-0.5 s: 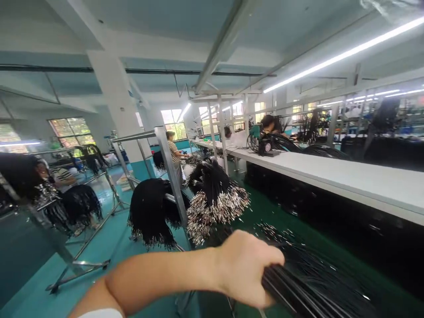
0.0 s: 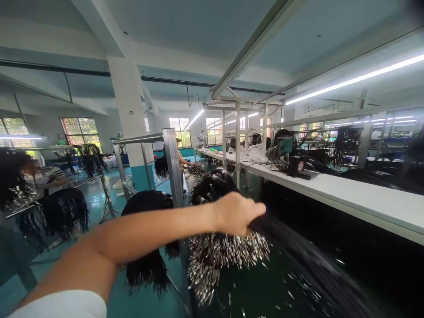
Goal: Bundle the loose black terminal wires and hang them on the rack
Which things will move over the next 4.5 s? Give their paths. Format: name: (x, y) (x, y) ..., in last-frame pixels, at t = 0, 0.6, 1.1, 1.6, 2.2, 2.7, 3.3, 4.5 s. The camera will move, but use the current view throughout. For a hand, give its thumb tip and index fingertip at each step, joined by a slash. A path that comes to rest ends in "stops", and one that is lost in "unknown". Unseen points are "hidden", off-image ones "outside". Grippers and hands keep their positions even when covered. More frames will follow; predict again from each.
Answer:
thick bundle of black terminal wires: (272, 228) (226, 181) (226, 199) (219, 186) stops
left hand: (256, 224)/(256, 218) (226, 156)/(223, 153) (232, 177)/(229, 175) outside outside unknown

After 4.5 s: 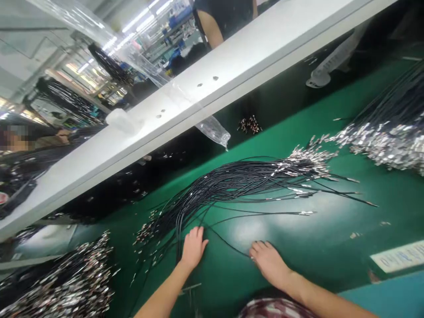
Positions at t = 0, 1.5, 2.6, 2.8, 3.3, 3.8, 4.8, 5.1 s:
small bunch of black terminal wires: (209, 228) (244, 253) (241, 240) (243, 240) (240, 243) (238, 240) (236, 246) (242, 244)
left hand: (202, 240)/(203, 229) (278, 197)/(278, 198) (273, 218)/(275, 218) (274, 221)/(275, 225) (271, 206)/(272, 208) (257, 184)/(256, 186) (320, 230)/(320, 232) (253, 186)/(254, 186)
right hand: (256, 259)/(251, 259) (304, 244)/(301, 248) (313, 234)/(302, 231) (313, 232)/(306, 228) (305, 236)/(301, 228) (307, 234)/(303, 233) (290, 244)/(295, 253) (309, 245)/(305, 268)

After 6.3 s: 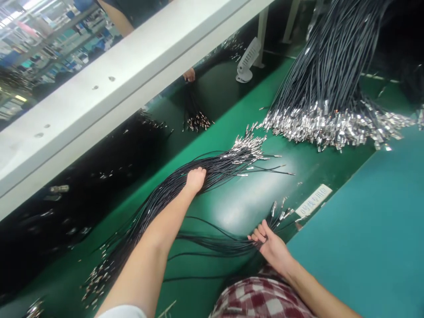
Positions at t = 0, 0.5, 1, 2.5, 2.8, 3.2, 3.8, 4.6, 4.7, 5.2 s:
small bunch of black terminal wires: (202, 242) (196, 242) (198, 238) (210, 229) (204, 237) (200, 243) (196, 247) (206, 238) stops
left hand: (204, 174)/(203, 175) (226, 225)/(226, 230) (222, 235)/(224, 236) (229, 200)/(225, 205) (231, 240)/(228, 250) (226, 243)/(222, 254) (232, 268)/(232, 276) (207, 170)/(207, 167) (207, 171)/(207, 167) (208, 185)/(210, 186)
right hand: (263, 219)/(264, 235) (255, 219)/(252, 214) (256, 210)/(251, 211) (262, 213)/(254, 208) (256, 216)/(250, 214) (255, 218)/(252, 216) (256, 220)/(256, 231) (259, 215)/(262, 228) (259, 215)/(262, 228) (260, 211)/(255, 213)

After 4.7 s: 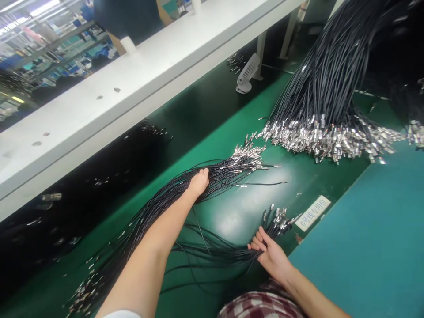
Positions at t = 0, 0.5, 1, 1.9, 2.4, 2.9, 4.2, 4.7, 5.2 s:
small bunch of black terminal wires: (205, 252) (205, 250) (204, 270) (201, 257) (202, 253) (202, 276) (202, 265) (200, 266) (201, 269)
left hand: (207, 179)/(207, 176) (208, 195)/(211, 196) (224, 243)/(223, 249) (199, 187)/(198, 189) (213, 258)/(217, 256) (226, 255)/(224, 253) (187, 195)/(189, 197) (224, 265)/(226, 273) (252, 256)/(251, 258)
right hand: (260, 227)/(263, 241) (262, 223)/(256, 225) (261, 231)/(261, 243) (259, 225)/(259, 238) (260, 224)/(254, 218) (269, 246)/(269, 262) (262, 236)/(261, 249) (260, 242)/(255, 241) (262, 243)/(258, 249)

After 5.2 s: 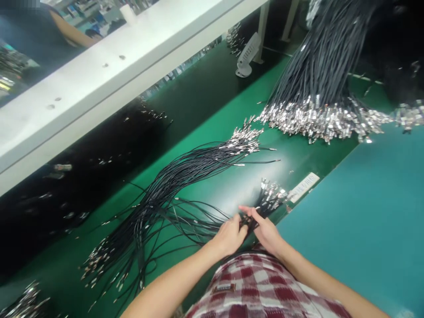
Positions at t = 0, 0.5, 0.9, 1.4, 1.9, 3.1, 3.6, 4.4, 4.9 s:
small bunch of black terminal wires: (199, 230) (197, 237) (199, 226) (200, 226) (203, 228) (205, 229) (203, 228) (201, 230) (197, 243)
left hand: (244, 220)/(243, 222) (194, 226)/(193, 230) (213, 176)/(211, 177) (235, 210)/(235, 216) (219, 180)/(220, 177) (227, 193)/(227, 193) (242, 204)/(242, 206) (228, 229)/(222, 236) (196, 213)/(189, 223)
right hand: (252, 207)/(249, 213) (254, 197)/(254, 208) (254, 194)/(255, 204) (258, 202)/(256, 204) (259, 203)/(258, 212) (258, 201)/(259, 211) (259, 204)/(257, 207) (266, 204)/(264, 214) (263, 227)/(268, 240)

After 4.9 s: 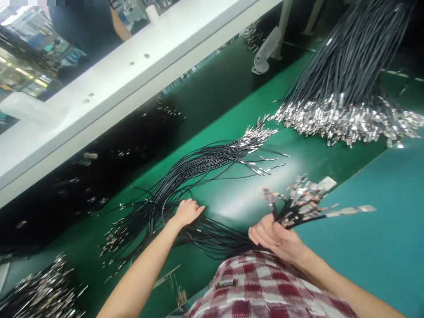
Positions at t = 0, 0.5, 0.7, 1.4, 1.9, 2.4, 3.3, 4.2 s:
small bunch of black terminal wires: (205, 236) (208, 241) (210, 238) (205, 241) (202, 246) (204, 248) (214, 241) (213, 241)
left hand: (205, 208)/(198, 217) (223, 178)/(222, 172) (234, 187)/(239, 185) (236, 231)/(238, 233) (231, 262)/(238, 256) (228, 263)/(227, 267) (206, 176)/(207, 178) (257, 200)/(252, 207)
right hand: (274, 226)/(278, 240) (271, 205)/(276, 223) (272, 203)/(277, 221) (268, 204)/(265, 206) (260, 202)/(257, 203) (257, 202)/(260, 206) (269, 201)/(272, 213) (276, 205)/(277, 218)

